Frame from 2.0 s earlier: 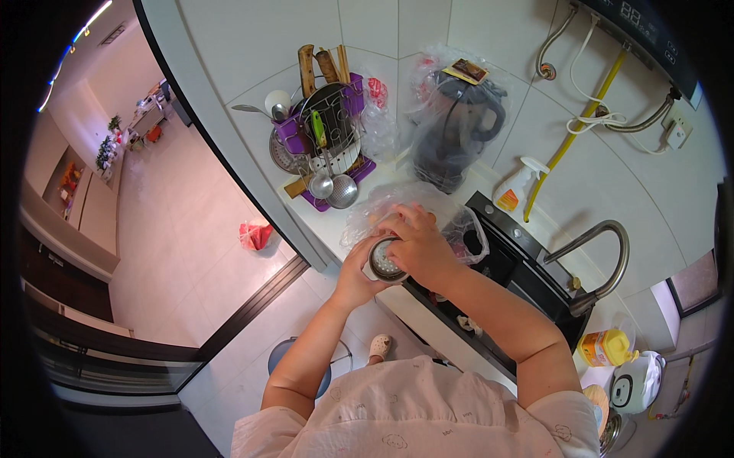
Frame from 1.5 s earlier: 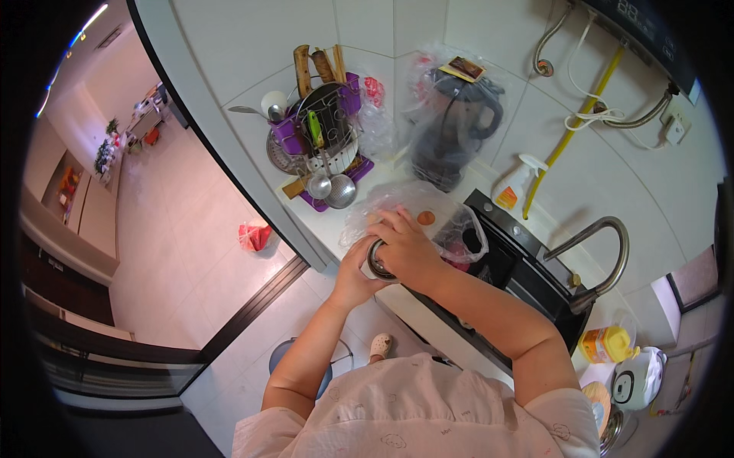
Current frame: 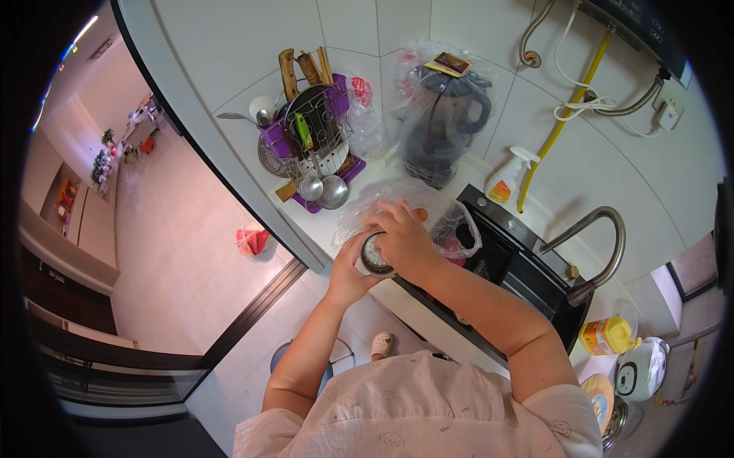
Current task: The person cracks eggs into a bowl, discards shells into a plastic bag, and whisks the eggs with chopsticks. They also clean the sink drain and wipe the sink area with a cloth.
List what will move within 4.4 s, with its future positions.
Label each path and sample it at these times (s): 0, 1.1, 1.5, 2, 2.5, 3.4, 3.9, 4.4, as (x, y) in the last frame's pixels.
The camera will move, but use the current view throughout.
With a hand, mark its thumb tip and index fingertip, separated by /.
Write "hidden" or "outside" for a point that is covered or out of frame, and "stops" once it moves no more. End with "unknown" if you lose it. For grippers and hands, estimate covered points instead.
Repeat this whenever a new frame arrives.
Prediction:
round metal sink strainer: (377, 253) (381, 251) (382, 249) (381, 249) (382, 251) (383, 251) (368, 246) (343, 248)
right hand: (382, 247)/(382, 244) (387, 248)/(385, 242) (388, 249)/(387, 245) (389, 248)/(389, 245) (390, 248)/(392, 245) (392, 231)/(392, 230) (420, 207)/(421, 208) (417, 222)/(415, 219)

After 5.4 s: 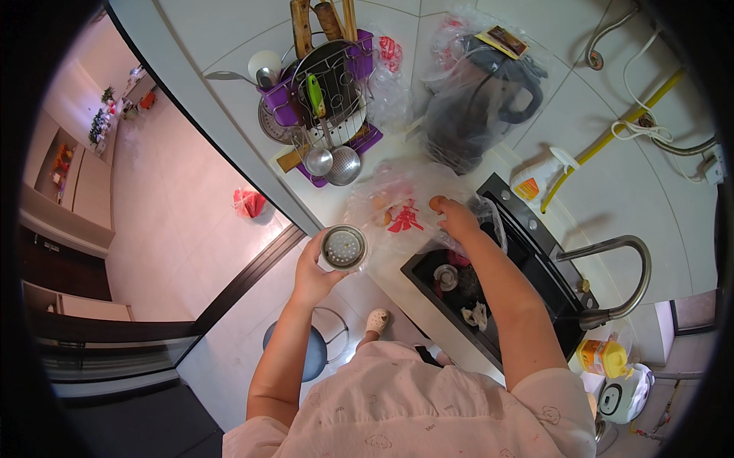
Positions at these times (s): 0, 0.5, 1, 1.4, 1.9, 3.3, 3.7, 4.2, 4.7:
round metal sink strainer: (343, 247) (342, 253) (346, 254) (345, 255) (346, 252) hidden (352, 253) (346, 246) (372, 259)
right hand: (440, 221)/(443, 214) (450, 233)/(446, 227) (458, 233)/(457, 226) (434, 215)/(440, 211) (442, 236)/(446, 234) (463, 240)/(460, 232) (460, 233)/(460, 226) (456, 217)/(454, 216) (452, 220)/(444, 214)

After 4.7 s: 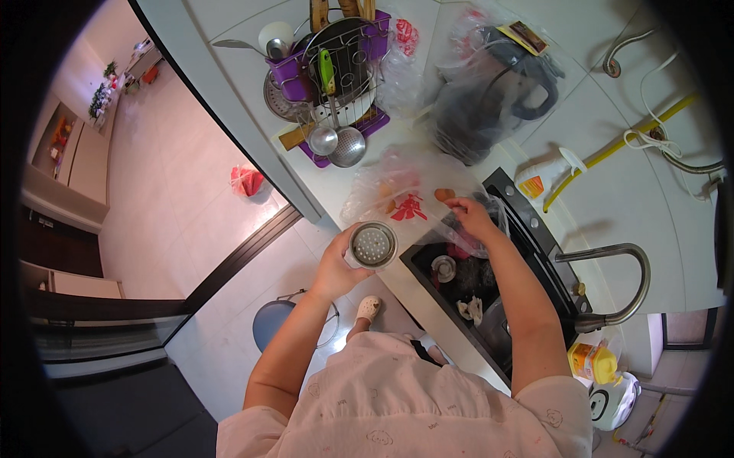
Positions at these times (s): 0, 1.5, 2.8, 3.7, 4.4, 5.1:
round metal sink strainer: (373, 245) (357, 255) (532, 329) (514, 335) (515, 322) (517, 322)
clear plastic bag with red print and eggshells: (415, 202) (418, 206) (434, 214) (434, 214) (434, 214) (424, 206)
left hand: (375, 269)/(362, 225) (363, 279)/(347, 235) (513, 341)/(538, 315) (487, 320)/(501, 299) (465, 302)/(481, 283) (356, 248)/(345, 244)
right hand: (455, 211)/(448, 204) (453, 233)/(451, 210) (521, 348)/(558, 322) (506, 339)/(521, 335) (505, 333)/(519, 329) (481, 241)/(482, 238)

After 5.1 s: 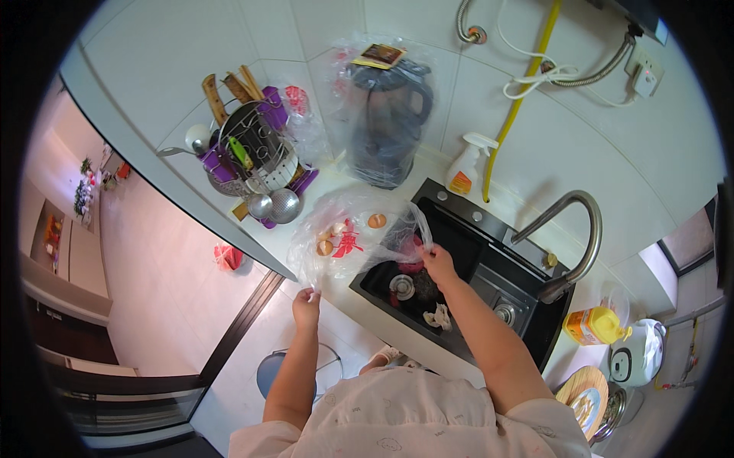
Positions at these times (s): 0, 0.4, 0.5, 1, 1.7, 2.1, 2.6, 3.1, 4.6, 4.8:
clear plastic bag with red print and eggshells: (351, 235) (327, 208) (325, 206) (333, 207) (326, 213) (337, 191) (359, 198) (342, 208) stops
left hand: (315, 288)/(306, 286) (231, 212)/(235, 216) (229, 201)/(229, 199) (306, 188)/(297, 164) (363, 219)/(362, 195) (363, 202)/(350, 187) (386, 165)/(373, 141) (500, 418)/(524, 417) outside outside
right hand: (420, 250)/(422, 247) (426, 151)/(427, 154) (422, 150)/(421, 151) (389, 165)/(399, 140) (487, 291)/(498, 264) (522, 342)/(535, 328) (530, 396)/(540, 388) outside outside outside

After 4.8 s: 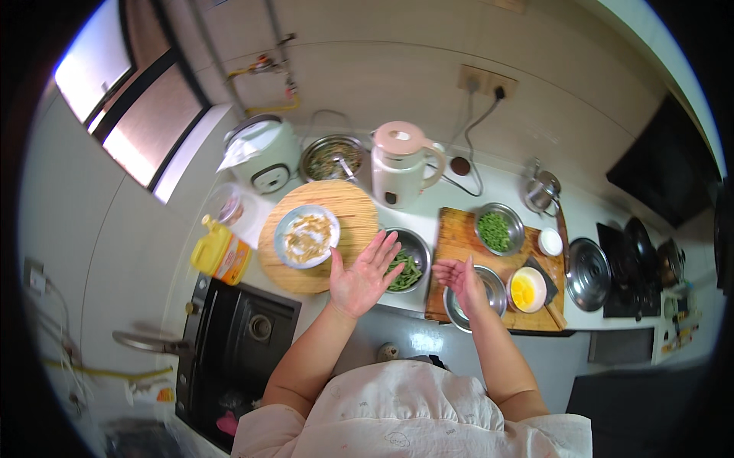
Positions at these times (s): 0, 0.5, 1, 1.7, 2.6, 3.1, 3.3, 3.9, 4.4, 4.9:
pair of wooden chopsticks: hidden hidden hidden hidden hidden hidden hidden (449, 321) (500, 319) (493, 318)
left hand: (330, 245)/(385, 232) (264, 358)/(281, 327) (188, 448)/(180, 437) unknown
right hand: (472, 256)/(439, 261) (373, 265)/(326, 283) (209, 354)/(198, 377) outside unknown

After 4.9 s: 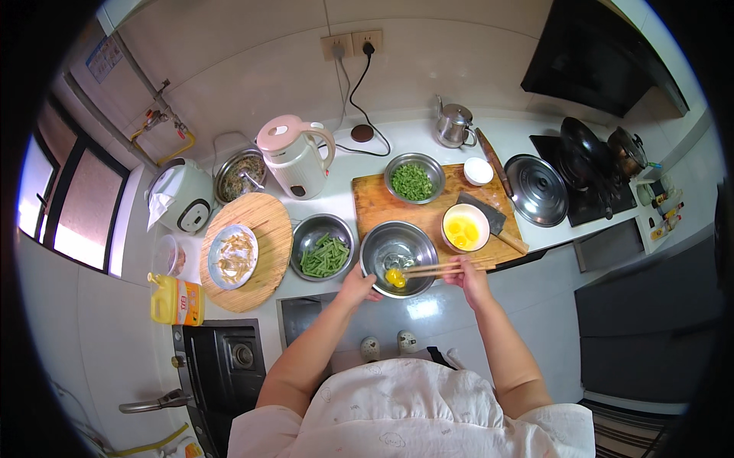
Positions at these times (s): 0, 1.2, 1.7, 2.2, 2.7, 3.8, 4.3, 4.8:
pair of wooden chopsticks: (438, 269) (406, 278) (420, 271) (424, 269) (410, 277) (423, 268) (427, 275) (426, 278)
steel mixing bowl with egg: (399, 260) (369, 264) (367, 269) (362, 270) (359, 271) (369, 272) (370, 267) (378, 267)
left hand: (373, 277)/(369, 260) (342, 286)/(343, 268) (340, 289)/(340, 270) (337, 292)/(336, 272) (335, 292)/(335, 276) (343, 294)/(341, 276) (345, 289)/(346, 271) (351, 286)/(352, 270)
right hand: (463, 256)/(451, 260) (437, 259)/(423, 264) (450, 255)/(431, 260) (446, 258)/(429, 265) (442, 260)/(424, 267) (445, 251)/(430, 257) (447, 256)/(434, 265) (454, 260)/(441, 268)

